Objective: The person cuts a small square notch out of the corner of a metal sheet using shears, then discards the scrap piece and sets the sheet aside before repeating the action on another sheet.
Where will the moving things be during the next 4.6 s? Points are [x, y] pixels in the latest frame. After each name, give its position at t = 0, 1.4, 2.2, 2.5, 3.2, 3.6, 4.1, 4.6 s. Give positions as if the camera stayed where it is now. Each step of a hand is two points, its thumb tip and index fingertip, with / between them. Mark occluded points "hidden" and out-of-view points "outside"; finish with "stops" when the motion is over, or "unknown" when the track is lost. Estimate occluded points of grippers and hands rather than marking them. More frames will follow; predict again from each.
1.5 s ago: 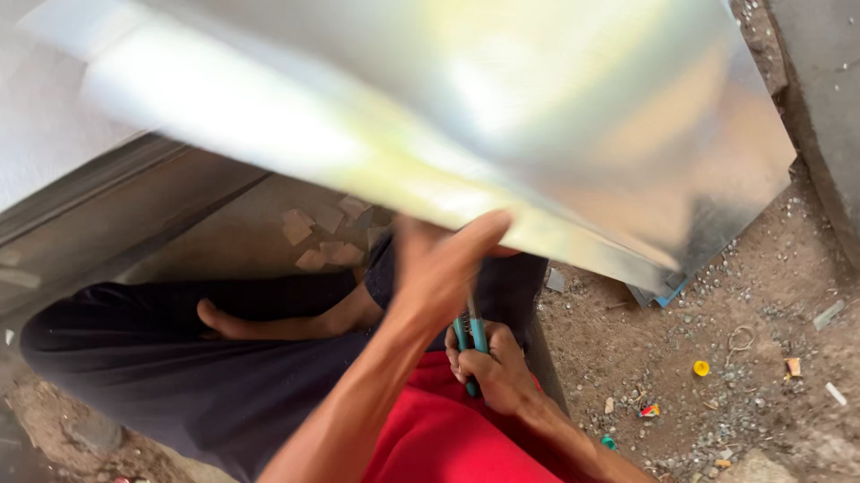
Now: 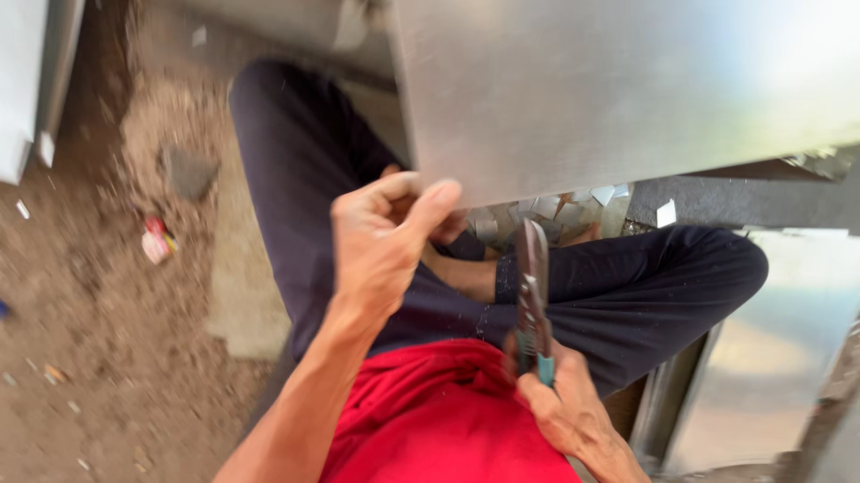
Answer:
teal-handled metal shears: [533, 309] [489, 258] [593, 304] [591, 301] [632, 345] [507, 304] [493, 270] [498, 278]
galvanized metal sheet: [618, 81] [537, 100] [483, 122] [481, 130] [471, 104] [580, 128] [553, 132] [565, 144]
left hand: [445, 193]/[448, 194] [418, 113]/[418, 153] [613, 222]/[609, 216] [612, 226]/[610, 217] [451, 160]/[452, 153] [434, 186]/[443, 183] [440, 197]/[444, 187] [450, 125]/[442, 169]
right hand: [528, 378]/[511, 366] [485, 324]/[487, 326] [560, 371]/[550, 314] [559, 365]/[545, 329] [582, 392]/[575, 385] [508, 394]/[484, 355] [487, 356]/[466, 308] [493, 352]/[493, 354]

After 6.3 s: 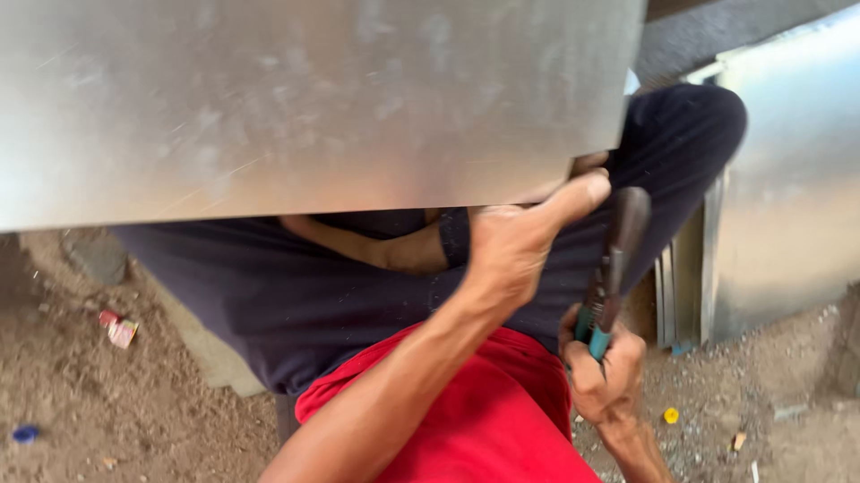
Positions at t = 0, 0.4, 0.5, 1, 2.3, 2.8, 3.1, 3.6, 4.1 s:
teal-handled metal shears: [609, 275] [541, 271] [521, 264] [422, 253] [571, 274] [566, 247] [569, 242] [562, 271] [491, 281]
galvanized metal sheet: [316, 101] [288, 83] [383, 66] [368, 78] [339, 109] [391, 108] [394, 106] [344, 102] [488, 83]
left hand: [596, 180]/[576, 156] outside [213, 213]/[236, 216] [299, 215]/[306, 195] [511, 184]/[517, 175] [557, 171]/[554, 157] [564, 170]/[561, 155] [485, 202]/[474, 169] [315, 200]/[305, 163]
right hand: [571, 337]/[561, 332] [528, 335]/[516, 332] [520, 333]/[508, 334] [436, 349]/[403, 297] [542, 357]/[516, 301] [542, 326]/[525, 289] [538, 304]/[533, 295] [559, 327]/[553, 317] [502, 376]/[477, 339]

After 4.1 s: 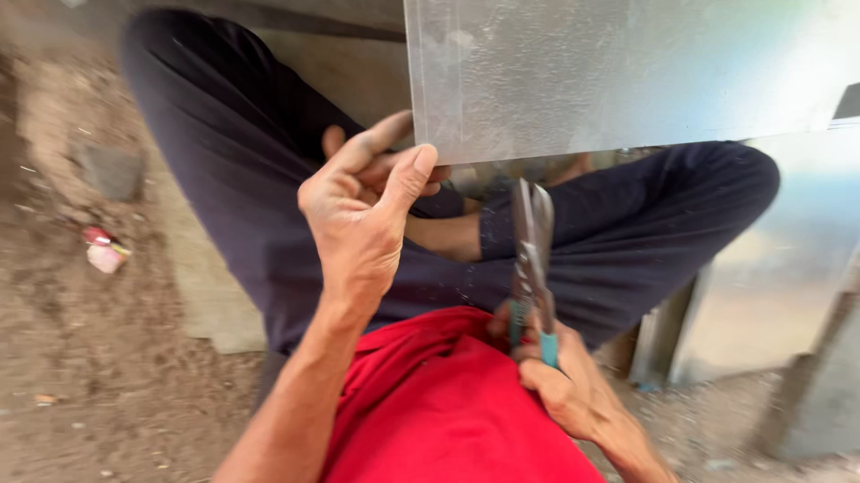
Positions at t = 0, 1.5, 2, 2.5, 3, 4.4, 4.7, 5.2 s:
teal-handled metal shears: [533, 275] [632, 296] [624, 266] [583, 267] [589, 272] [613, 255] [582, 248] [478, 223]
galvanized metal sheet: [632, 70] [404, 84] [397, 92] [380, 73] [419, 42] [772, 245] stops
left hand: [421, 150]/[412, 114] [620, 193]/[616, 194] [646, 202]/[641, 191] [607, 181]/[591, 171] [502, 172]/[497, 170] outside outside [336, 117]/[346, 102]
right hand: [533, 368]/[507, 330] [587, 361]/[566, 306] [596, 337]/[581, 292] [599, 327]/[595, 327] [579, 348]/[568, 337] [568, 306]/[555, 287] [560, 315]/[546, 301] [495, 321]/[456, 268]

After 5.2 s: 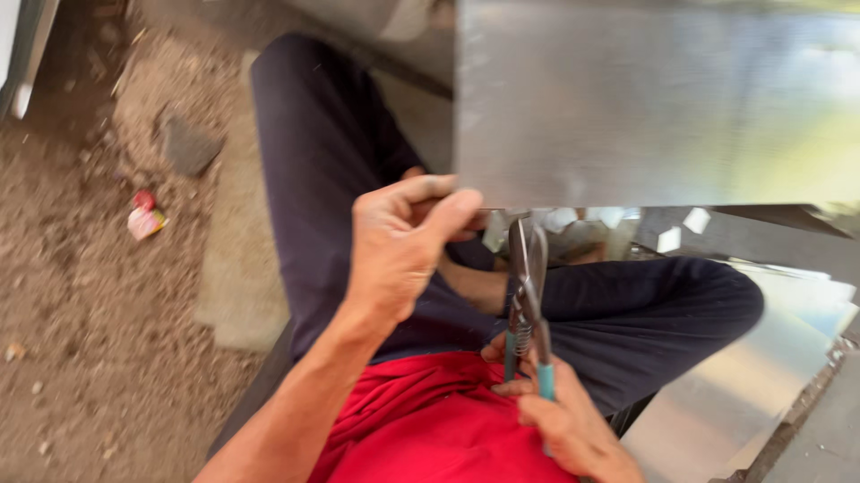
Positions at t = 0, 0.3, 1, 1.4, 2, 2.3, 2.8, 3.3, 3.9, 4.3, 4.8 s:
teal-handled metal shears: [528, 309] [518, 269] [516, 264] [614, 346] [630, 311] [631, 308] [646, 340] [593, 342] [521, 269] [526, 262] [566, 321]
creased galvanized metal sheet: [658, 101] [606, 97] [609, 125] [501, 111] [519, 132] [524, 135] [542, 119] [523, 120] [625, 144] [611, 146] [579, 147]
left hand: [469, 196]/[475, 185] [471, 182]/[478, 174] [489, 91]/[472, 142] [629, 218]/[625, 214] [659, 239]/[653, 229] [662, 239]/[656, 229] [756, 236]/[701, 204] [342, 131]/[346, 104] [490, 194]/[493, 187] [494, 190]/[492, 186] [519, 162]/[536, 186]
right hand: [525, 402]/[494, 341] [501, 363]/[477, 300] [504, 341]/[501, 341] [583, 404]/[564, 347] [600, 384]/[582, 328] [602, 380]/[587, 361] [633, 391]/[625, 384] [566, 399]/[552, 395] [509, 358]/[489, 299] [519, 342]/[513, 341] [580, 390]/[549, 364]

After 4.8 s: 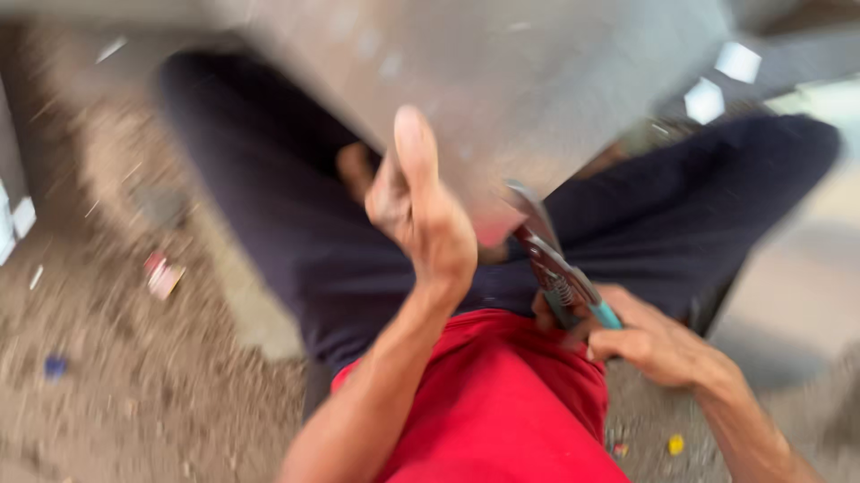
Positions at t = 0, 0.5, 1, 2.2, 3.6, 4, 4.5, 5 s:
teal-handled metal shears: [554, 262] [646, 276] [635, 273] [528, 264] [628, 277] [637, 263] [642, 288] [600, 283]
creased galvanized metal sheet: [490, 74] [534, 91] [547, 81] [580, 55] [474, 74] [505, 86] [468, 80] [450, 81]
left hand: [414, 125]/[453, 141] [669, 203]/[661, 189] [680, 178]/[654, 163] [420, 193]/[429, 170] [646, 196]/[634, 180] [657, 198]/[646, 181] [705, 179]/[677, 163] [254, 174]/[279, 159]
right hand: [581, 333]/[547, 311] [608, 354]/[593, 289] [637, 323]/[605, 318] [534, 367]/[499, 313] [601, 354]/[573, 295] [610, 341]/[591, 312] [636, 337]/[629, 331] [588, 345]/[574, 342]

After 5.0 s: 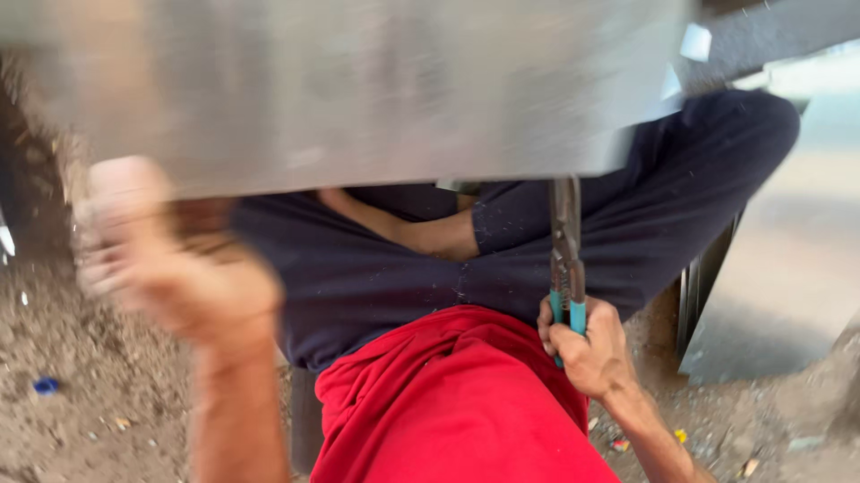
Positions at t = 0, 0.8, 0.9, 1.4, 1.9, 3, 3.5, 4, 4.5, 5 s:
teal-handled metal shears: [566, 266] [478, 235] [478, 233] [488, 233] [589, 280] [629, 275] [583, 297] [631, 269] [586, 267] [553, 238]
creased galvanized metal sheet: [370, 87] [485, 66] [482, 65] [479, 72] [354, 80] [359, 60] [491, 23] outside outside outside
left hand: [191, 199]/[212, 181] [376, 195]/[378, 178] [379, 194]/[383, 178] [366, 183]/[372, 198] [524, 172]/[521, 177] [665, 188]/[641, 169] [522, 230]/[531, 207] outside outside [293, 126]/[279, 110]
right hand: [559, 329]/[548, 329] [501, 330]/[471, 282] [505, 333]/[470, 280] [507, 307]/[505, 305] [563, 352]/[535, 300] [600, 332]/[591, 315] [571, 343]/[554, 336] [573, 329]/[561, 319] [558, 319]/[544, 305] [533, 306]/[521, 297]

